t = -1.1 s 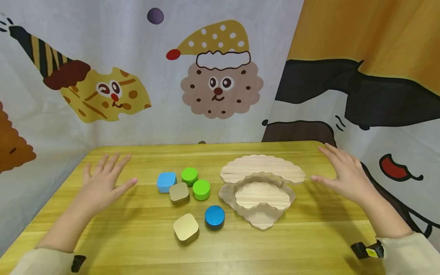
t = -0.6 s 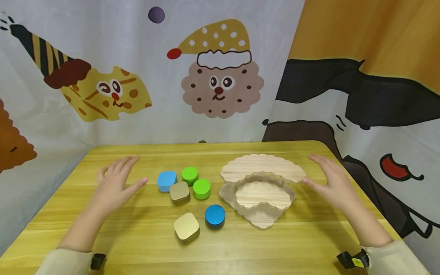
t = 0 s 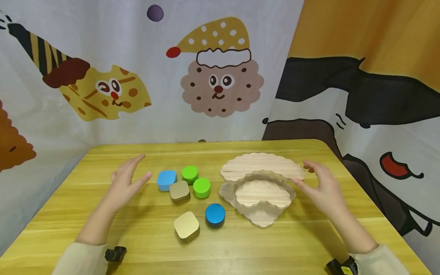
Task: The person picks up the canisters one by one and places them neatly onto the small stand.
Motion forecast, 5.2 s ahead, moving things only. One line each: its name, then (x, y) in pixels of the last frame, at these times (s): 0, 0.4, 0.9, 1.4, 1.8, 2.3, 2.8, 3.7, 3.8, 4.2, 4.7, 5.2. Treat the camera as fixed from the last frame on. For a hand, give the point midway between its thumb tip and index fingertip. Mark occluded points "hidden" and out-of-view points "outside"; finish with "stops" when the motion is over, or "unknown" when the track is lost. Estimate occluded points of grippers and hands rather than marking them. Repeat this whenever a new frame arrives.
light blue square canister: (166, 180) (166, 180) (166, 180) (166, 180) (167, 180) (166, 180) (165, 178) (163, 167) (164, 166) (168, 163) (177, 163) (200, 165)
left hand: (147, 164) (153, 165) (159, 170) (161, 174) (162, 176) (164, 177) (163, 176) (160, 163) (161, 162) (166, 159) (174, 159) (198, 162)

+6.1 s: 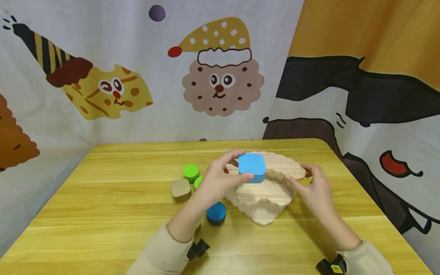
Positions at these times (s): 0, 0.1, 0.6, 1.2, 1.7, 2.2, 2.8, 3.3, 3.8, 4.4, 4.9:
light blue square canister: (252, 167) (258, 167) (278, 164) (290, 156) (297, 156) (297, 159) (296, 163) stops
left hand: (252, 164) (257, 164) (278, 158) (290, 151) (298, 151) (298, 155) (298, 158) (297, 154) (287, 151) (266, 157) (230, 163)

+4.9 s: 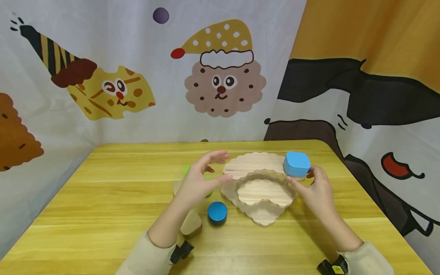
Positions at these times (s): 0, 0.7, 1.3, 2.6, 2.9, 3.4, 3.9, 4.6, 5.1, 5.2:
gold square canister: (177, 188) (177, 188) (177, 188) (182, 190) (181, 188) (180, 184) (180, 181) (190, 174) (206, 169) (210, 167)
left hand: (232, 164) (193, 169) (178, 174) (183, 189) (182, 188) (181, 183) (181, 178) (191, 173) (207, 167) (211, 165)

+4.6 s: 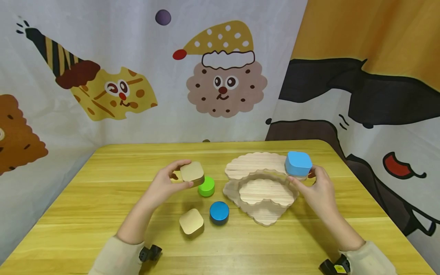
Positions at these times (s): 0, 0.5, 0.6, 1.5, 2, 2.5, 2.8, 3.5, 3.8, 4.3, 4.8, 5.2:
gold square canister: (192, 173) (208, 168) (212, 167) (252, 159) (264, 154) (271, 151) (273, 153) (274, 157) stops
left hand: (193, 173) (209, 166) (213, 165) (254, 157) (267, 151) (274, 148) (275, 148) (277, 152) (277, 152) (271, 147) (259, 141) (240, 150)

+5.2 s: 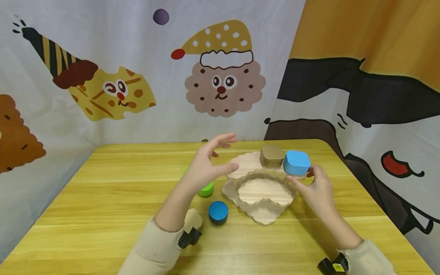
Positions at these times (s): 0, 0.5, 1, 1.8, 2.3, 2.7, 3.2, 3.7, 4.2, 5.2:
gold square canister: (193, 222) (193, 222) (193, 222) (193, 222) (193, 222) (190, 225) (190, 223) (190, 219) (192, 206) (206, 176)
left hand: (239, 149) (219, 168) (206, 189) (192, 213) (190, 218) (193, 222) (192, 223) (191, 217) (194, 206) (208, 174)

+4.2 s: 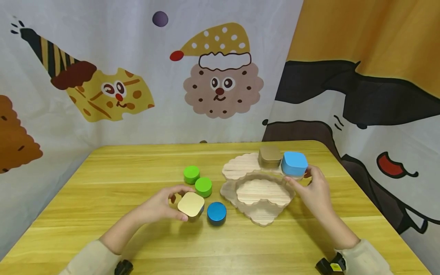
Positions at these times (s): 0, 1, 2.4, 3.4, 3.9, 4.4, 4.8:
gold square canister: (191, 206) (205, 176) (240, 154) (249, 156) stops
left hand: (193, 207) (207, 175) (242, 151) (251, 153) (251, 153) (242, 152) (224, 152)

